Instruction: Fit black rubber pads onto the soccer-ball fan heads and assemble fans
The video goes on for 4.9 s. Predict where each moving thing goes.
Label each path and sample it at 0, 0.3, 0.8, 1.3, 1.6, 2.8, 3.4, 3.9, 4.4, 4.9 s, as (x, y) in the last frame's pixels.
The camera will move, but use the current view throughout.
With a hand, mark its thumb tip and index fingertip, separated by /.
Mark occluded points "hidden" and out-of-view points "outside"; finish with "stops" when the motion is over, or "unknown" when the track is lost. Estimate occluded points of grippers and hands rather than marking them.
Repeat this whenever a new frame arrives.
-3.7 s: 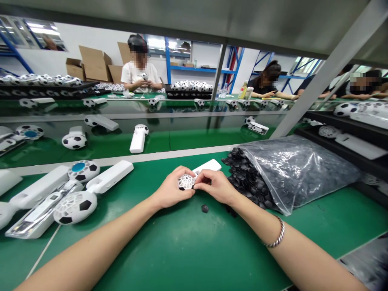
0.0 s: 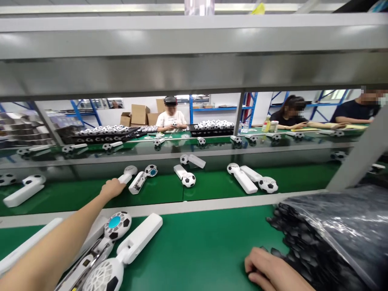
white soccer-ball handheld fan: (125, 177) (147, 178) outside outside outside (245, 280) outside outside outside outside
black rubber pad: hidden (249, 265) (248, 257) (242, 272) (238, 283) (220, 259) (221, 263) (219, 264) (219, 264) hidden
left hand: (126, 182)/(120, 185) (139, 186)/(139, 178) outside/(197, 246) outside/(234, 239) outside/(237, 241) (211, 252)/(232, 237) outside/(235, 239) (246, 287)/(235, 241) (244, 284)/(232, 242) outside/(238, 243)
right hand: (252, 269)/(249, 278) (256, 263)/(249, 268) (255, 260)/(252, 261) outside (242, 287)/(236, 249) (258, 265)/(251, 260) (259, 278)/(244, 281) (246, 280)/(239, 260) (241, 276)/(234, 245) (263, 251)/(261, 246)

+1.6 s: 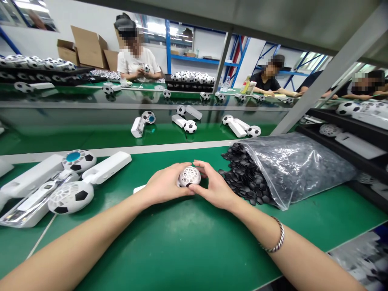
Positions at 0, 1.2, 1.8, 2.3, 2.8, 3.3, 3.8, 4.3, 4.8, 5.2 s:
white soccer-ball handheld fan: (184, 178) (186, 172) (186, 173) (185, 173) (187, 173) (188, 170) stops
black rubber pad: (190, 185) (181, 178) (180, 179) (178, 179) (178, 179) hidden hidden hidden hidden hidden
left hand: (194, 190)/(194, 166) (174, 174)/(192, 164) (190, 192)/(193, 165) (195, 187)/(193, 166) (194, 187)/(191, 167) (193, 191)/(195, 166) (195, 190)/(197, 170) (196, 190)/(197, 169) (194, 187)/(196, 171) (198, 194)/(197, 170)
right hand: (192, 187)/(192, 168) (205, 175)/(202, 174) (203, 179)/(193, 182) (195, 182)/(192, 172) (193, 182)/(191, 167) (213, 172)/(212, 170) (209, 167)/(204, 167) (195, 184)/(198, 183) (193, 182)/(199, 175) (221, 173)/(222, 171)

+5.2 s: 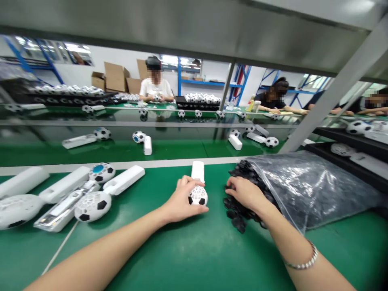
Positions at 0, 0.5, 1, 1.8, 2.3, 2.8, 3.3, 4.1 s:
white soccer-ball handheld fan: (198, 184) (205, 186) (200, 189) (202, 188) (203, 187) (203, 186) (203, 186) (185, 146)
black rubber pad: hidden hidden (210, 189) (206, 192) (202, 198) (200, 198) (199, 196) hidden
left hand: (206, 210)/(205, 186) (198, 205)/(203, 182) (194, 203)/(201, 184) (195, 203)/(201, 184) (202, 204)/(202, 184) (202, 202)/(201, 183) (199, 199)/(200, 183) (191, 164)/(182, 142)
right hand: (229, 189)/(230, 188) (234, 184)/(227, 185) (211, 193)/(206, 187) (210, 193)/(204, 191) (207, 198)/(201, 199) (202, 198)/(203, 197) (202, 197)/(203, 196) (220, 188)/(220, 179)

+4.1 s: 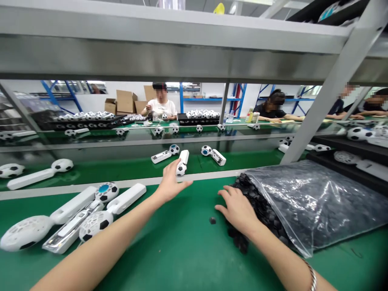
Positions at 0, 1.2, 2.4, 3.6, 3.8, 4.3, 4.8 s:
white soccer-ball handheld fan: (182, 163) (240, 167) stops
white soccer-ball handheld fan: (113, 209) (182, 203) (116, 210) stops
white soccer-ball handheld fan: (40, 174) (40, 174) (94, 165) (194, 212) (198, 213) (190, 213) (192, 211)
black rubber pad: hidden hidden hidden hidden (208, 202) (197, 220) (197, 221)
left hand: (190, 180)/(181, 158) (195, 221)/(189, 194) (103, 171)/(93, 163) (184, 224)/(194, 204) (204, 238)/(203, 201) (204, 230)/(203, 206) (204, 231)/(202, 205)
right hand: (220, 204)/(220, 194) (214, 216)/(213, 218) (210, 212)/(209, 212) (214, 200)/(211, 200) (209, 203)/(209, 203) (201, 223)/(202, 214) (201, 225)/(198, 203)

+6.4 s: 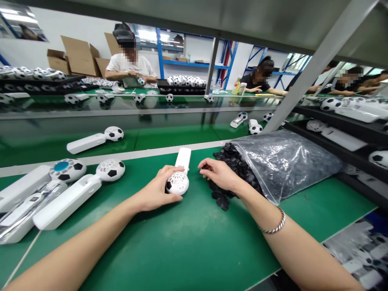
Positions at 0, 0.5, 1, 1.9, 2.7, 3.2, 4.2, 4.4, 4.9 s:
white soccer-ball handheld fan: (82, 191) (82, 191) (82, 191) (82, 191) (82, 191) (82, 191) (82, 191) (82, 191) (130, 183)
white soccer-ball handheld fan: (180, 173) (179, 174) (178, 173) (181, 170) (182, 175) (180, 175) (139, 129) (120, 124) (120, 124)
left hand: (181, 197)/(186, 170) (182, 196)/(186, 170) (186, 193)/(188, 172) (182, 185)/(181, 168) (177, 188)/(179, 169) (181, 190)/(179, 172) (155, 143)/(143, 127) (123, 164)/(111, 148) (147, 182)/(148, 157)
right hand: (201, 171)/(198, 170) (192, 180)/(188, 179) (185, 187)/(183, 186) (199, 171)/(199, 168) (194, 177)/(193, 178) (184, 184)/(183, 186) (202, 168)/(205, 162) (208, 168)/(207, 165) (211, 170)/(212, 169)

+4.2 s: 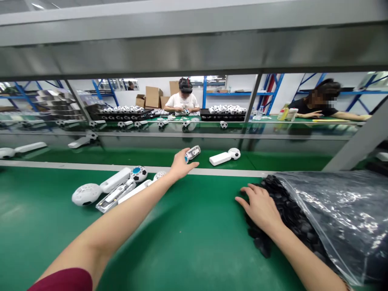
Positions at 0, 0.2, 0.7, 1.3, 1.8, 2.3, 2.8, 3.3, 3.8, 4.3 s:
white soccer-ball handheld fan: (142, 188) (142, 188) (177, 194) (178, 192) (143, 194) stops
white soccer-ball handheld fan: (192, 154) (183, 150) stops
white soccer-ball handheld fan: (121, 191) (121, 191) (121, 191) (121, 191) (124, 187) (156, 198) (196, 213) (197, 215) (199, 214) (201, 215)
black rubber pad: hidden hidden hidden hidden hidden hidden hidden (220, 204) (220, 204) (220, 216)
left hand: (197, 163)/(189, 150) (172, 176)/(165, 162) (186, 197)/(190, 175) (188, 200)/(186, 178) (142, 180)/(136, 166) unknown
right hand: (238, 197)/(241, 191) (245, 199)/(244, 195) (248, 202)/(249, 201) (249, 203)/(248, 204) (249, 202)/(248, 203) (247, 201)/(245, 203) (243, 198)/(239, 199) (225, 205)/(224, 205) (223, 206)/(223, 194) (238, 192)/(236, 188)

